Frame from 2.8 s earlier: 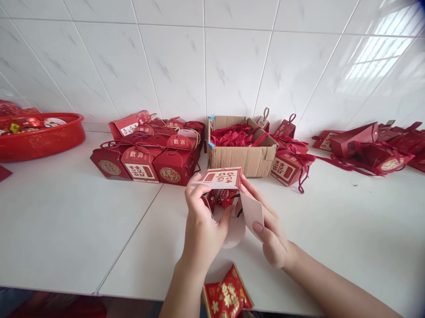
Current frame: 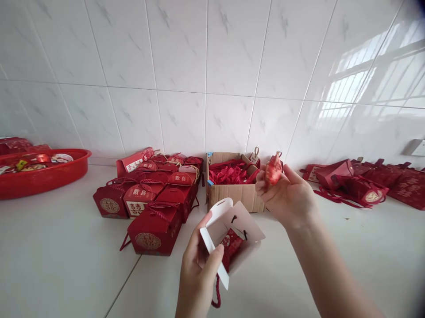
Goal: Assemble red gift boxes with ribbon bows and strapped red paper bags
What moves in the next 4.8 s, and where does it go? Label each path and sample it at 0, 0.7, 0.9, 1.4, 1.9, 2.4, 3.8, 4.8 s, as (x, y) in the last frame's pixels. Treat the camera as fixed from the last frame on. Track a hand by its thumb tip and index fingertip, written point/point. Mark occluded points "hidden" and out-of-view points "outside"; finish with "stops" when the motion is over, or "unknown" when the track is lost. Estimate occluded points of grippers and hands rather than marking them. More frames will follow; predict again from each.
red gift box with rope handles: (229, 240) (233, 238) (236, 242) (223, 245) (228, 268) (231, 255) (232, 265) (247, 274)
red and gold snack packet: (273, 170) (312, 190) (304, 187) (213, 243) (217, 263) hidden hidden hidden
left hand: (222, 238)/(211, 213) (224, 236)/(211, 215) (225, 241)/(214, 217) (213, 244)/(201, 221) (201, 242)/(204, 228) (229, 252)/(226, 264) (234, 255)/(233, 248) (248, 273)/(246, 257)
right hand: (281, 165)/(272, 162) (296, 154)/(285, 182) (301, 153)/(279, 171) (265, 232)/(254, 232) (251, 249)/(228, 229) (239, 229)/(239, 219) (271, 191)/(256, 192) (281, 162)/(266, 159)

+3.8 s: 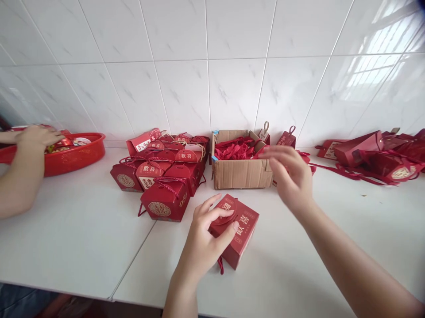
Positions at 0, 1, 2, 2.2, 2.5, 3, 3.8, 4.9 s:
red gift box with rope handles: (232, 230) (246, 237) (231, 224) (233, 226) (234, 228) stops
red satin ribbon: hidden (265, 146) (293, 195) (307, 221) (299, 221) (286, 223) (280, 227) (276, 223)
left hand: (234, 222)/(234, 216) (246, 236)/(245, 223) (219, 214)/(224, 211) (225, 215)/(235, 208) (228, 216)/(237, 208) (233, 217)/(240, 204) (235, 217)/(241, 202) (234, 216)/(240, 206)
right hand: (274, 161)/(258, 164) (291, 134)/(274, 132) unknown

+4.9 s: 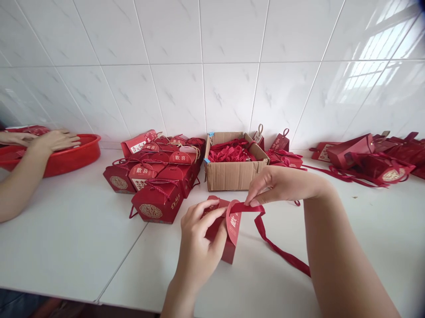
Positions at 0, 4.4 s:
red gift box with rope handles: (224, 230) (215, 234)
red satin ribbon: (260, 226) (243, 222)
left hand: (222, 219)/(229, 209) (193, 206)/(186, 206)
right hand: (251, 207)/(247, 210) (212, 190)/(230, 202)

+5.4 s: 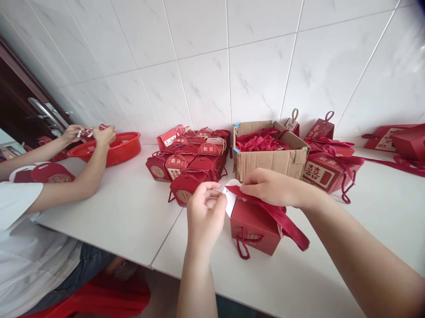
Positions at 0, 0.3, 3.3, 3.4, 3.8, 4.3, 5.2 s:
red gift box with rope handles: (254, 223) (255, 222) (253, 221) (253, 221) (254, 223) (258, 209) (253, 205)
red satin ribbon: (279, 216) (279, 216) (276, 195) (278, 194) (256, 189) (255, 176) (273, 155)
left hand: (225, 195)/(222, 190) (224, 194)/(221, 188) (170, 185)/(159, 173) (173, 172)/(159, 165) (224, 85)/(223, 88) (225, 88)/(220, 83) (299, 91)/(292, 88)

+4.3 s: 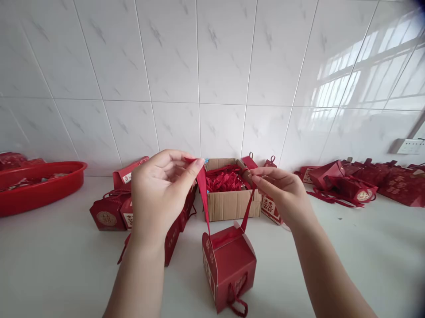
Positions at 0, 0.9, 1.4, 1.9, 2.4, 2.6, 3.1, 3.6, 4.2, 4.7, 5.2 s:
red gift box with rope handles: (229, 267) (224, 265) (232, 266) (245, 260) (235, 259) (240, 260) (245, 259) stops
red satin ribbon: (226, 237) (237, 223) (243, 193) (249, 192) (251, 195) (245, 230) (246, 230) stops
left hand: (201, 163)/(197, 161) (248, 182)/(244, 182) (246, 196)/(235, 177) (243, 184)/(241, 187) (244, 181)/(244, 181) (239, 175)/(236, 179) (238, 172)/(232, 175) (236, 173)/(229, 183) (237, 176)/(236, 165) (238, 176)/(234, 155) (237, 176)/(236, 155)
right hand: (253, 178)/(251, 175) (230, 204)/(227, 201) (243, 187)/(244, 195) (252, 181)/(252, 190) (256, 177)/(251, 179) (261, 176)/(256, 169) (266, 174)/(266, 168) (268, 175)/(266, 169) (269, 175)/(269, 168) stops

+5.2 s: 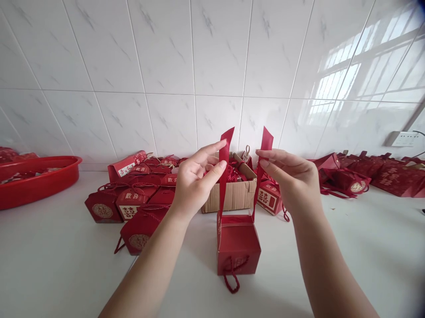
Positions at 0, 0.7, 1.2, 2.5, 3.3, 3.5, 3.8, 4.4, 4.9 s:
left hand: (227, 163)/(227, 142) (228, 164)/(228, 143) (229, 163)/(229, 142) (239, 169)/(242, 165) (242, 172)/(232, 163) (243, 173)/(236, 170) (240, 173)/(232, 173) (243, 186)/(240, 179) (232, 186)/(235, 182)
right hand: (262, 162)/(261, 154) (264, 162)/(263, 153) (264, 162)/(263, 153) (251, 168)/(251, 167) (244, 178)/(236, 174) (244, 181)/(236, 177) (238, 178)/(235, 181) (240, 171)/(236, 171) (241, 197)/(232, 207)

